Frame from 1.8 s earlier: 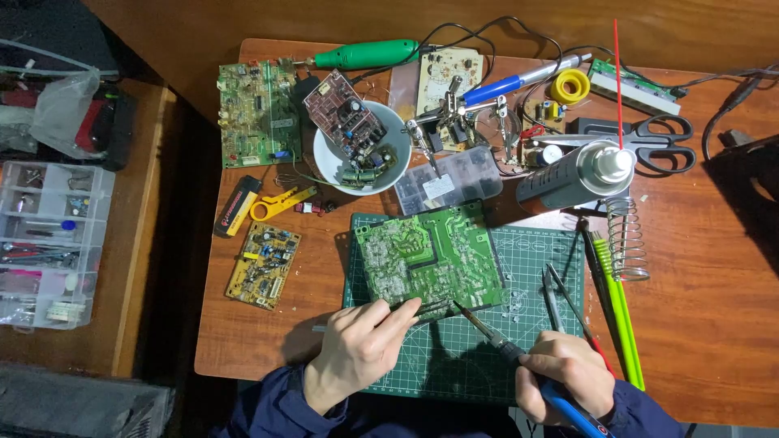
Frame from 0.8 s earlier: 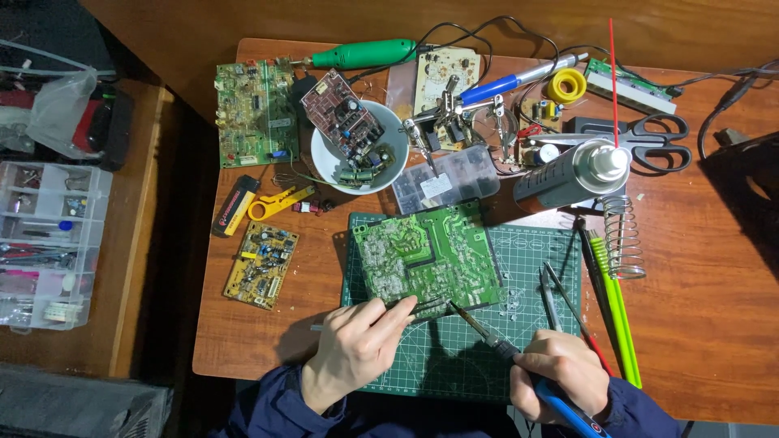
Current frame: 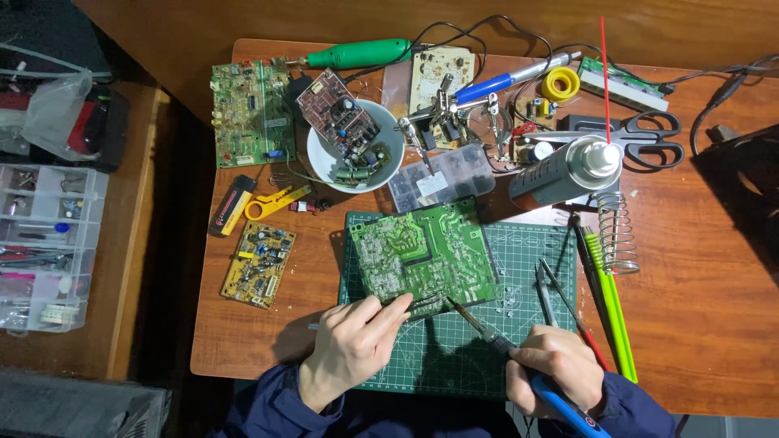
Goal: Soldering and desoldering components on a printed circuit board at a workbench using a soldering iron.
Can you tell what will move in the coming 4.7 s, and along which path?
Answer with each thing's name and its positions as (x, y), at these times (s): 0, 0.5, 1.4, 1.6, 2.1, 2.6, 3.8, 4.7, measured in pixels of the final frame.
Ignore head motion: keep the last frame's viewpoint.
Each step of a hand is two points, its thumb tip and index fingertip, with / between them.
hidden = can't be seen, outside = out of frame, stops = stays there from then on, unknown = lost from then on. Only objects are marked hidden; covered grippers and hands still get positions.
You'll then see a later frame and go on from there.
black tweezers: (413, 304) (411, 305) (412, 303) (413, 303) (413, 303) (413, 304) (408, 304) (394, 300)
left hand: (404, 315)/(409, 294) (402, 315)/(408, 294) (403, 315)/(409, 294) (407, 311)/(410, 292) (408, 314)/(412, 294) (407, 314)/(410, 294) (402, 313)/(406, 294) (393, 310)/(392, 294)

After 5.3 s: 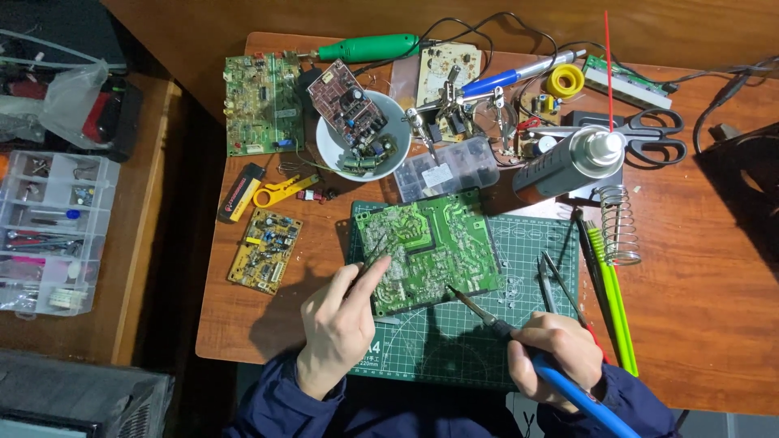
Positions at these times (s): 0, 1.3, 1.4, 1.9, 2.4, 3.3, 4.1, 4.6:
left hand: (359, 281)/(385, 260) (411, 304)/(384, 257) (414, 305)/(386, 258) (414, 306)/(389, 265) (416, 306)/(391, 266) (413, 305)/(392, 270) stops

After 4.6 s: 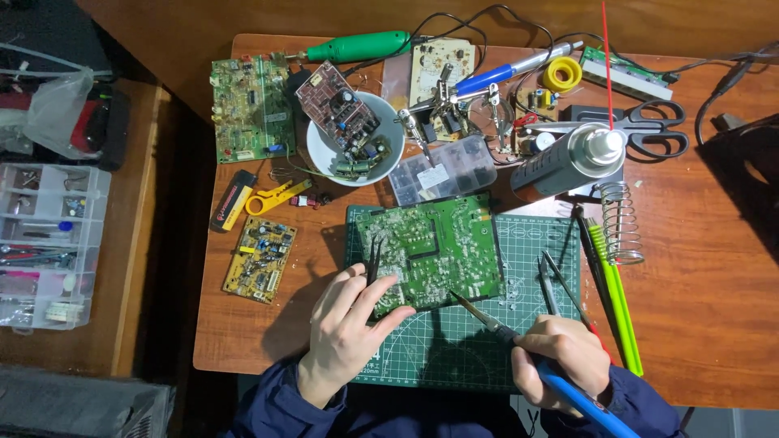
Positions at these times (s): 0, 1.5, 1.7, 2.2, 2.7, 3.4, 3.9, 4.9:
blue-handled soldering iron: (511, 337) (549, 352) (547, 351) (546, 351) (546, 351) (547, 350) (547, 352) (539, 350)
black tweezers: (372, 266) (447, 323) (450, 322) (454, 323) (457, 331) (462, 336) (446, 324) (421, 311)
left hand: (411, 308)/(393, 278) (441, 336)/(440, 325) (441, 335)/(442, 323) (445, 329)/(441, 330) (453, 336)/(446, 338) (459, 338)/(450, 345) (435, 333)/(444, 321) (395, 315)/(421, 308)
right hand: (516, 344)/(520, 349) (566, 361)/(563, 361) (564, 359)/(561, 359) (561, 358)/(559, 359) (562, 358)/(561, 361) (561, 359)/(562, 360) (562, 360)/(559, 360) (550, 356)/(549, 357)

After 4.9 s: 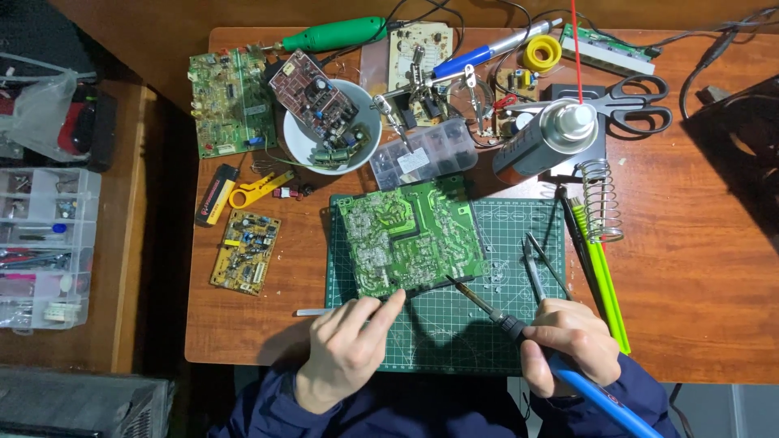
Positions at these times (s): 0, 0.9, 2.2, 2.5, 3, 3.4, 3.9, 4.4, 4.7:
blue-handled soldering iron: (516, 330) (497, 320) (494, 319) stops
right hand: (527, 335)/(527, 336) (505, 324)/(509, 329) (502, 324)/(506, 325) (498, 323)/(503, 326) (497, 325)/(501, 327) stops

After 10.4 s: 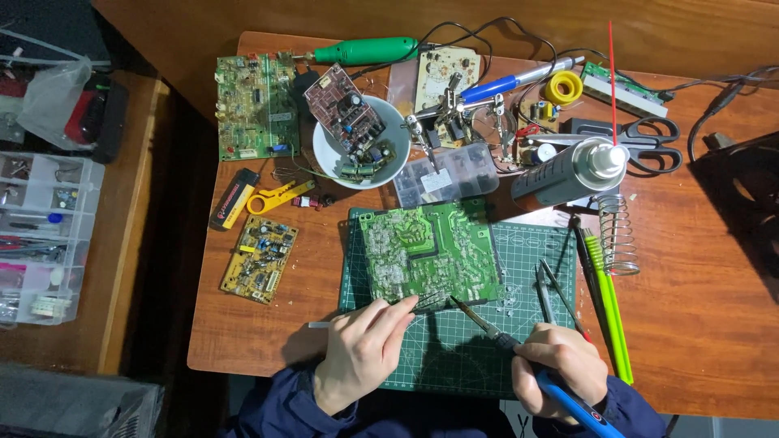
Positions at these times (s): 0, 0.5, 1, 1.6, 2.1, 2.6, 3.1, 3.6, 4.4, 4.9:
black tweezers: (419, 303) (419, 303) (418, 304) (372, 274) (365, 266) (370, 276) stops
left hand: (411, 316)/(416, 297) (412, 317)/(415, 299) (410, 317)/(414, 298) (359, 297)/(389, 276) (410, 311)/(384, 256) (410, 312)/(393, 265) stops

